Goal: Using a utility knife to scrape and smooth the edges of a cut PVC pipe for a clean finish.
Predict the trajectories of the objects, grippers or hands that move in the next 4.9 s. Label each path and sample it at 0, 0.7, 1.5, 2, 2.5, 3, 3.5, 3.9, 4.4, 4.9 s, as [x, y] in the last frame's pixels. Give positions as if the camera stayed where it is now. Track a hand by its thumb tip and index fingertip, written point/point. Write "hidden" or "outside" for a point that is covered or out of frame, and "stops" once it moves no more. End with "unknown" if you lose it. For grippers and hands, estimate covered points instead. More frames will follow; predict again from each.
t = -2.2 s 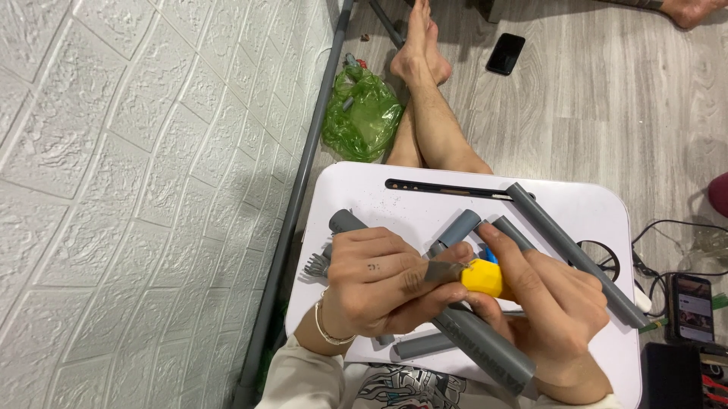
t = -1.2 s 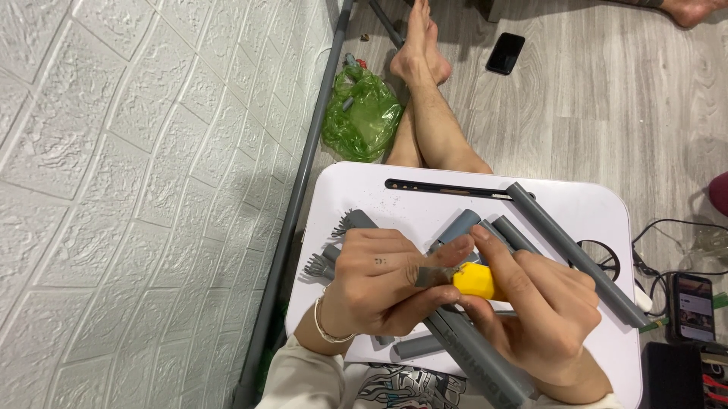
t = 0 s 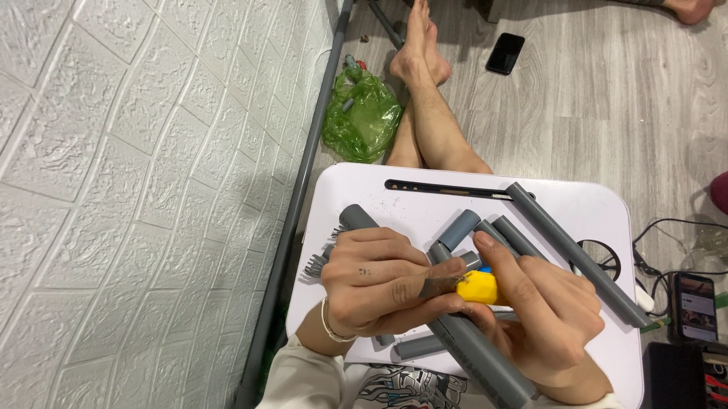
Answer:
yellow utility knife: [477, 286] [523, 306] [472, 217] [463, 224] [516, 240] [479, 255] [481, 252] [481, 252] [480, 256] [476, 259]
gray PVC pipe with slanted cut end: [441, 316] [430, 292] [456, 240] [449, 233] [440, 225] [428, 214] stops
left hand: [463, 304]/[455, 265] [440, 251]/[433, 241] [406, 261]/[424, 277] [416, 244]/[459, 241] [418, 235]/[470, 206] [440, 280]/[483, 230] [441, 266]/[476, 230] [439, 268]/[470, 232] [434, 272]/[462, 238] [436, 274]/[458, 241]
right hand: [470, 299]/[487, 238] [530, 361]/[486, 239] [461, 228]/[462, 245] [471, 240]/[468, 235] [501, 256]/[517, 207] [474, 267]/[494, 212] [476, 261]/[498, 206] [478, 262]/[500, 206] [476, 265]/[500, 212] [469, 266]/[497, 215]

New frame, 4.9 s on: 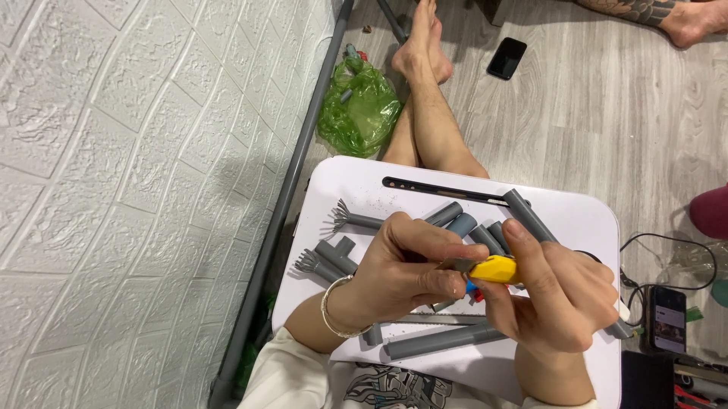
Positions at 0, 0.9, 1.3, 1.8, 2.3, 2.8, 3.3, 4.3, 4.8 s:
yellow utility knife: [494, 269] [498, 283] [490, 284] [492, 281] [492, 280] [492, 281] [490, 283] [517, 284] [480, 302]
left hand: [457, 285]/[480, 251] [460, 312]/[480, 249] [463, 308]/[489, 256] [460, 299]/[487, 259] [460, 299]/[480, 263] [463, 295]/[477, 261] [463, 301]/[474, 268] [468, 286]/[471, 271] [460, 286]/[474, 277]
right hand: [486, 276]/[518, 225] [491, 295]/[519, 240] [490, 295]/[511, 241] [488, 289]/[512, 235] [486, 288]/[514, 236] [488, 289]/[514, 239] [486, 291]/[516, 239] [506, 298]/[534, 241] [477, 317]/[494, 260]

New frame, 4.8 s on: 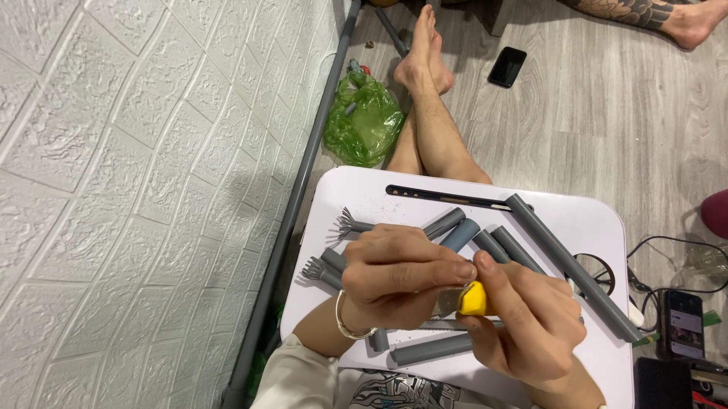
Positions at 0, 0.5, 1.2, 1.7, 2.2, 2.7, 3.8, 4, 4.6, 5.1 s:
yellow utility knife: [472, 299] [474, 300] [473, 307] [473, 307] [473, 310] [474, 311] [499, 295] [510, 294] [473, 312] [473, 303]
left hand: [450, 282]/[463, 273] [453, 324]/[477, 270] [458, 326]/[469, 277] [457, 326]/[469, 280] [459, 326]/[468, 286] [460, 324]/[467, 291] [464, 324]/[458, 298] [457, 321]/[458, 296] [440, 338]/[466, 294] [460, 320]/[463, 285]
right hand: [470, 313]/[485, 258] [473, 305]/[492, 264] [475, 317]/[490, 273] [471, 315]/[491, 274] [473, 316]/[491, 278] [471, 318]/[492, 281] [493, 303]/[525, 260] [501, 302]/[529, 253] [469, 320]/[489, 277] [472, 305]/[493, 269]

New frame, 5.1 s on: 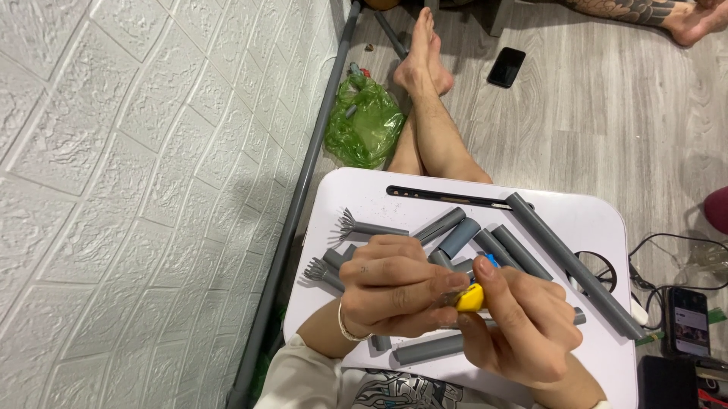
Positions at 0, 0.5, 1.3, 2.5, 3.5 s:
yellow utility knife: [470, 298] [468, 292] [516, 281] [471, 298] [473, 296]
left hand: [455, 313]/[458, 280] [455, 301]/[453, 274] [446, 289]/[441, 271] [440, 291]/[457, 281] [451, 289]/[456, 281]
right hand: [469, 300]/[489, 264] [467, 298]/[485, 260] [507, 294]/[531, 244] [473, 313]/[483, 257] [477, 300]/[491, 260]

